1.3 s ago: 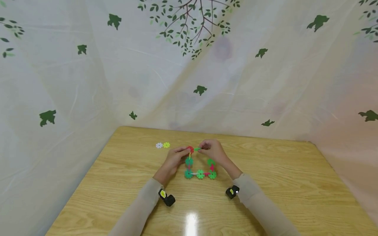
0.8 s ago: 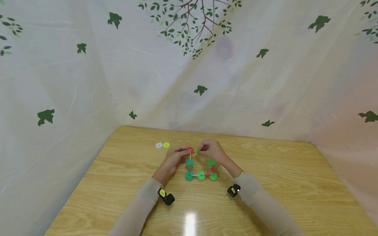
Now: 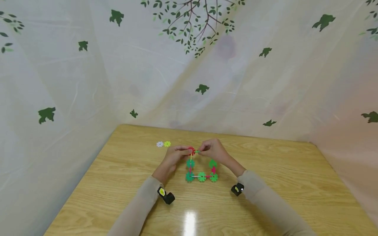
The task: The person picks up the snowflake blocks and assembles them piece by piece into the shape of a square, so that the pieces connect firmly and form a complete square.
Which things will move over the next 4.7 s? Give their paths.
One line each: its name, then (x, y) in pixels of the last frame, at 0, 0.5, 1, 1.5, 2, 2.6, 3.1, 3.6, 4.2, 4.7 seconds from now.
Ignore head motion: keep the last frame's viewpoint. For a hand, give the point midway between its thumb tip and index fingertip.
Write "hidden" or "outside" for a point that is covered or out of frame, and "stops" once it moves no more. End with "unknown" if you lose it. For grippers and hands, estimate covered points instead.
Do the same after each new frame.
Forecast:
multicolored snowflake block frame: (202, 167) (202, 168) (197, 169) stops
green snowflake block: (197, 152) (196, 154) (193, 155) (191, 158) (191, 158) (191, 159) (191, 159) (191, 158) (192, 158) (193, 155)
yellow snowflake block: (167, 144) (167, 144) (167, 144) (167, 144) (167, 144) (167, 144) (177, 144) (195, 145) (202, 153) (201, 156)
left hand: (192, 149) (194, 151) (189, 153) (185, 155) (187, 156) (186, 156) (185, 156) (188, 155) (189, 154) (189, 152)
right hand: (199, 153) (199, 156) (195, 157) (190, 147) (175, 140) (167, 145) (179, 145) (195, 144) (203, 151) (202, 154)

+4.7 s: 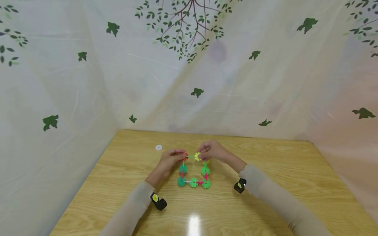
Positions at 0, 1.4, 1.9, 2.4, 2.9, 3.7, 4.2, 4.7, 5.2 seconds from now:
yellow snowflake block: (198, 157) (196, 155) (193, 155) (194, 155) (189, 157) (190, 161) stops
white snowflake block: (159, 147) (159, 147) (159, 147) (159, 147) (159, 147) (159, 147) (159, 147) (159, 148) (171, 149)
left hand: (186, 154) (188, 154) (189, 155) (189, 155) (184, 156) (184, 160) stops
right hand: (198, 155) (197, 153) (195, 153) (195, 153) (190, 154) (175, 139) (164, 145) (160, 150) (172, 150)

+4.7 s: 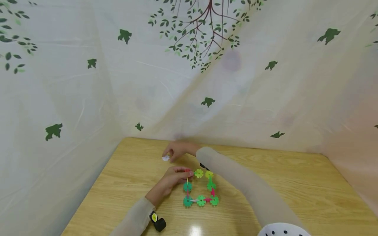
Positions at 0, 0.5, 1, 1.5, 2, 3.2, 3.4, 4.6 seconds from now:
multicolored snowflake block frame: (200, 187) (200, 188) (200, 187) (200, 185) (200, 181) stops
yellow snowflake block: (199, 174) (199, 174) (200, 172) (200, 170) (199, 167) stops
white snowflake block: (166, 158) (179, 159) (194, 159) (206, 163) (210, 164) (207, 165) stops
left hand: (193, 173) (193, 172) (198, 173) (199, 171) (199, 166) stops
right hand: (167, 159) (180, 160) (194, 159) (205, 162) (210, 163) (207, 166) stops

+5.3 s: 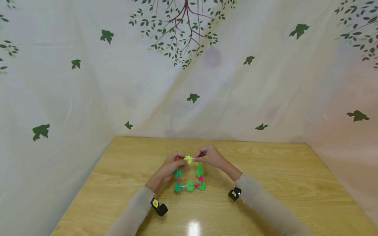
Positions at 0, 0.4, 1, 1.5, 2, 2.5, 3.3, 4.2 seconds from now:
multicolored snowflake block frame: (189, 173) (189, 173) (190, 171) (189, 168) stops
right hand: (194, 160) (195, 157) (200, 156) stops

